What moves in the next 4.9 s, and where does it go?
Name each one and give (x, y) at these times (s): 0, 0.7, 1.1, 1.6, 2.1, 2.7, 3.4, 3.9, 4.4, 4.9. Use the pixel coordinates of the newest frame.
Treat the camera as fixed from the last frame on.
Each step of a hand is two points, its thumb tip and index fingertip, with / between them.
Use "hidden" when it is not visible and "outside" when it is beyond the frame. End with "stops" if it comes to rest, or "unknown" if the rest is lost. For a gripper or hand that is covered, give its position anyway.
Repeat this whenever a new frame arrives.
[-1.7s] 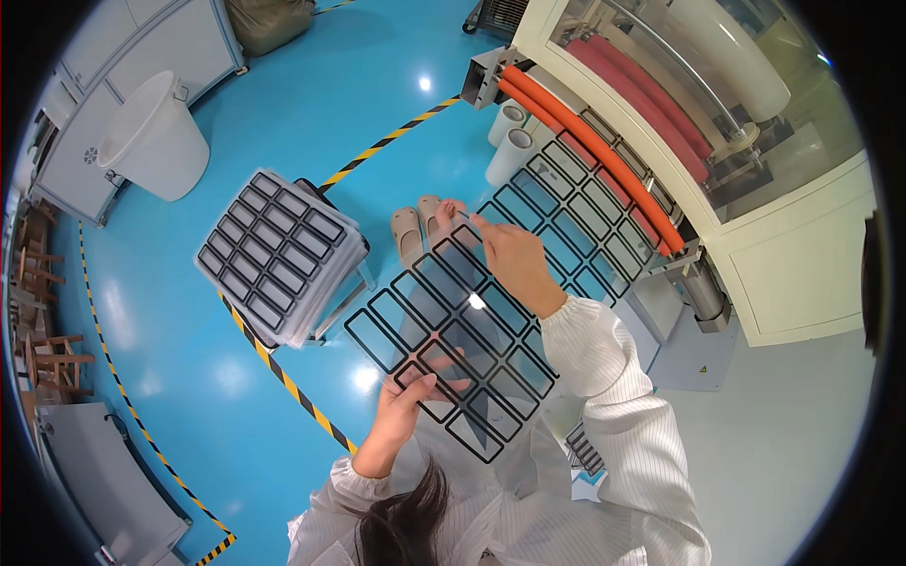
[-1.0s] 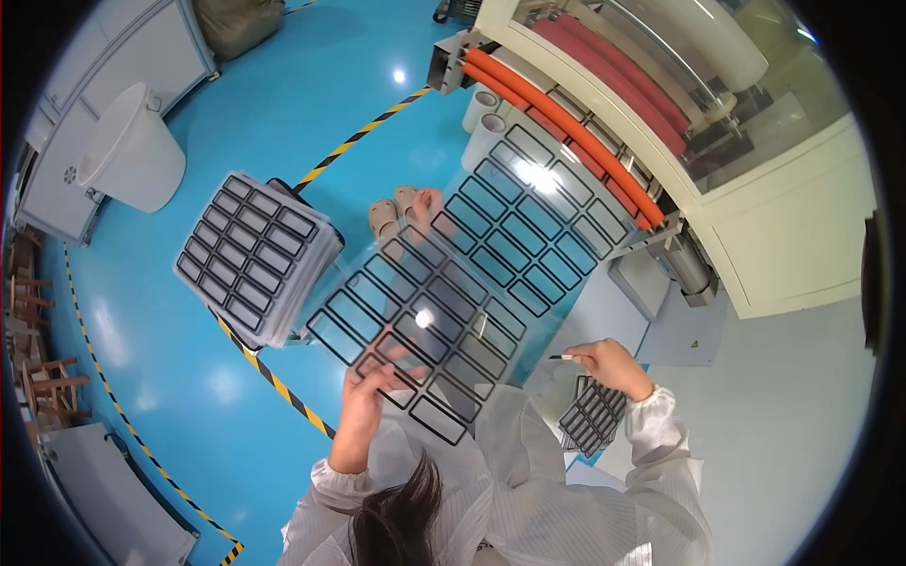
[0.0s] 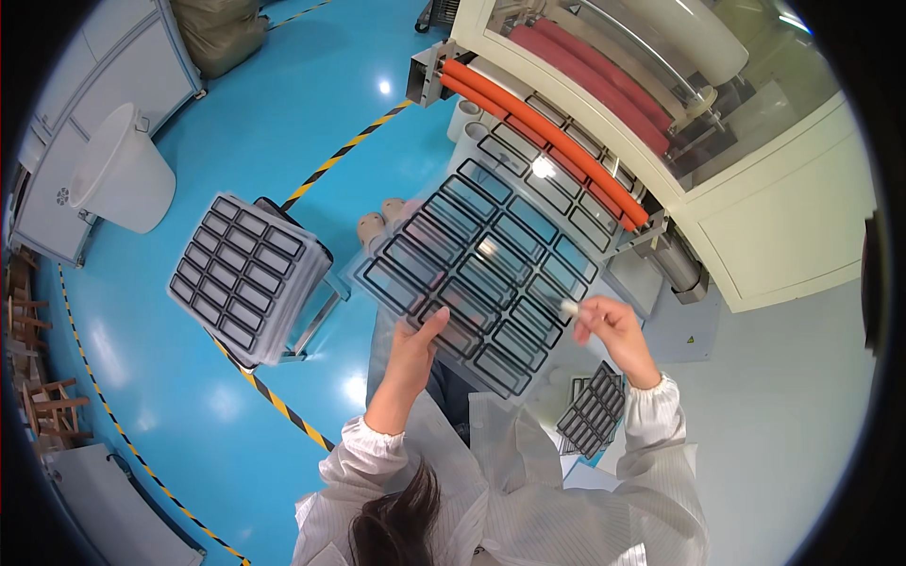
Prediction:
small white-handled knife: (571, 307) (468, 185) (446, 197) (551, 312) (577, 382) (563, 269) (491, 164) (465, 176) (464, 203) (572, 329)
clear sheets with black rectangular frames: (460, 294) (448, 300) (435, 314) (432, 333) (430, 327) (465, 286) (467, 275) (452, 293) (442, 313) (432, 328)
left hand: (442, 310)/(448, 295) (431, 334)/(435, 312) (416, 345)/(420, 323) (396, 369)/(402, 343) (393, 357)/(391, 324) (438, 328)/(438, 303) (451, 323)/(453, 311) (434, 337)/(434, 320) (419, 355)/(418, 332) (394, 374)/(394, 341)
right hand: (583, 313)/(573, 312) (481, 200)/(469, 180) (467, 214)/(450, 196) (580, 335)/(558, 315) (598, 386)/(586, 378) (580, 282)/(569, 264) (504, 177)/(496, 159) (481, 193)/(468, 175) (487, 221)/(471, 204) (602, 347)/(580, 325)

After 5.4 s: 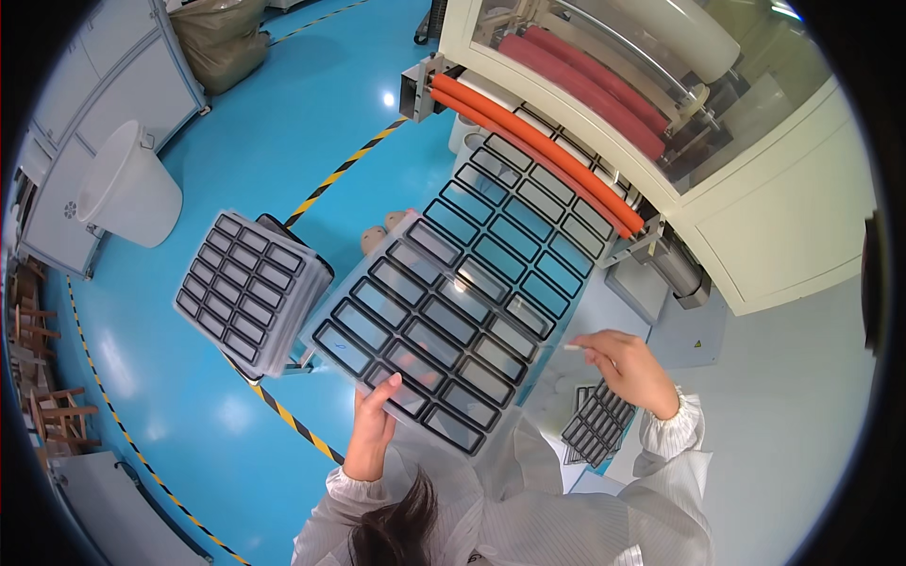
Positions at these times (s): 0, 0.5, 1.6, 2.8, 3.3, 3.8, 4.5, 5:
small white-handled knife: (572, 347) (536, 194) (461, 176) (596, 349) (595, 322) (600, 321) (594, 327) (535, 211)
clear sheets with black rectangular frames: (429, 333) (439, 328) (446, 310) (388, 314) (294, 294) (278, 292) (295, 291) (295, 291)
clear sheets with black rectangular frames: hidden hidden (540, 244) (540, 244) (540, 244) (540, 244) (524, 276) (509, 291)
left hand: (397, 379)/(398, 345) (413, 375)/(414, 341) (421, 363)/(418, 343) (347, 357)/(348, 339) (257, 321)/(261, 308) (253, 324)/(220, 332) (487, 322)/(489, 290) (484, 325)/(484, 299)
right hand: (595, 360)/(575, 344) (548, 206)/(539, 190) (483, 190)/(468, 177) (606, 351)/(600, 348) (605, 325)/(594, 326) (608, 324)/(596, 329) (604, 331)/(594, 325) (546, 221)/(537, 204)

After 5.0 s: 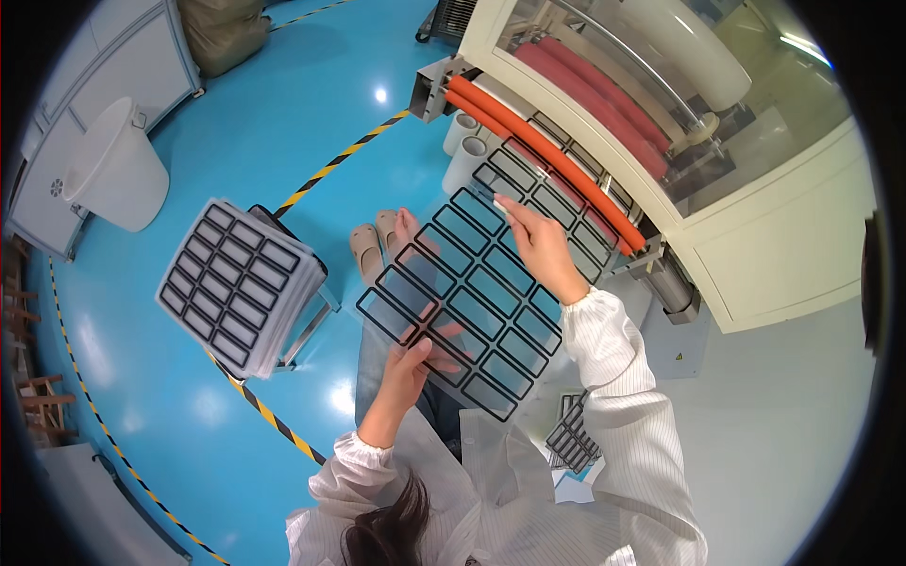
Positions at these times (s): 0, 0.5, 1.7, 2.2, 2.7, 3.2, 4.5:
small white-handled knife: (500, 204) (462, 202) (415, 243) (544, 385) (556, 364) (578, 391) (432, 220)
clear sheets with black rectangular frames: (464, 300) (445, 321) (409, 367) (398, 380) (398, 384) (462, 321) (423, 344)
left hand: (425, 340)/(433, 307) (417, 355)/(422, 322) (379, 404)/(383, 365) (353, 412)/(360, 374) (358, 407)/(366, 371) (437, 342)/(448, 331) (394, 374)/(401, 350)
right hand: (513, 217)/(502, 196) (480, 222)/(464, 199) (438, 266)/(420, 247) (567, 392)/(548, 378) (574, 368)/(563, 369) (593, 386)/(584, 391) (456, 239)/(440, 220)

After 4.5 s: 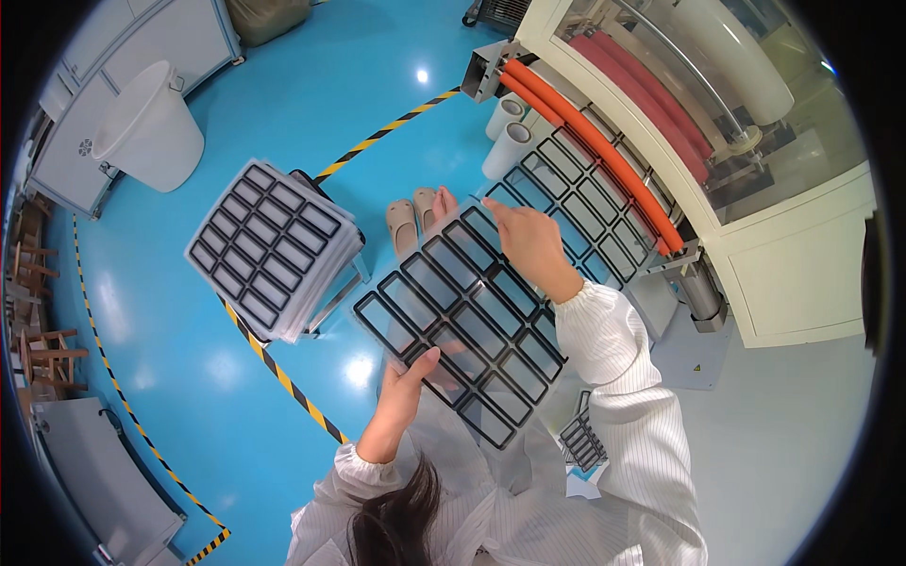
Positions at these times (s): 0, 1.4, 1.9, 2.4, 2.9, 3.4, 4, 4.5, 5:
small white-handled knife: (483, 201) (604, 241) (548, 168) (518, 173) (493, 184) (532, 261) (599, 355) (603, 312) (586, 200)
clear sheets with black rectangular frames: (463, 323) (498, 284) (507, 276) (493, 287) (472, 305) (461, 325) (455, 319) (495, 305) (505, 275)
left hand: (433, 349)/(440, 327) (464, 313)/(470, 307) (475, 306)/(474, 293) (463, 321)/(462, 308) (446, 335)/(449, 317) (425, 355)/(428, 329) (414, 348)/(415, 320) (461, 328)/(459, 306) (481, 307)/(469, 283)
right hand: (504, 222)/(490, 202) (617, 262)/(607, 232) (558, 182)/(549, 159) (535, 196)/(522, 173) (509, 205)/(495, 183) (556, 290)/(540, 265) (619, 377)/(606, 353) (614, 336)/(606, 311) (595, 215)/(590, 194)

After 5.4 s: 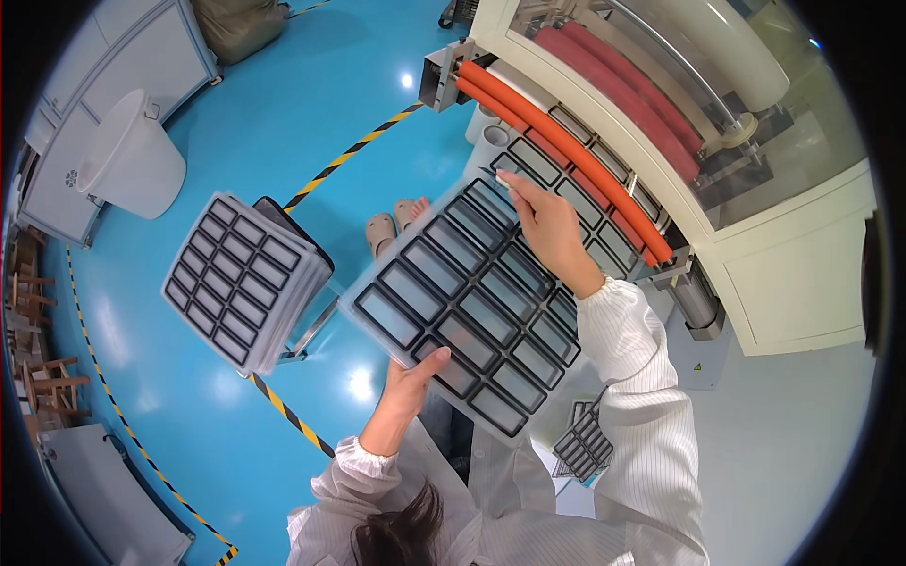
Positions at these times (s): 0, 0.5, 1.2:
small white-handled knife: (501, 178) (470, 189) (611, 377)
clear sheets with black rectangular frames: (470, 304) (450, 322) (442, 338)
left hand: (443, 352)/(434, 326) (425, 371)/(419, 347) (390, 387)/(393, 355)
right hand: (514, 196)/(505, 174) (489, 208)/(474, 189) (632, 398)/(621, 375)

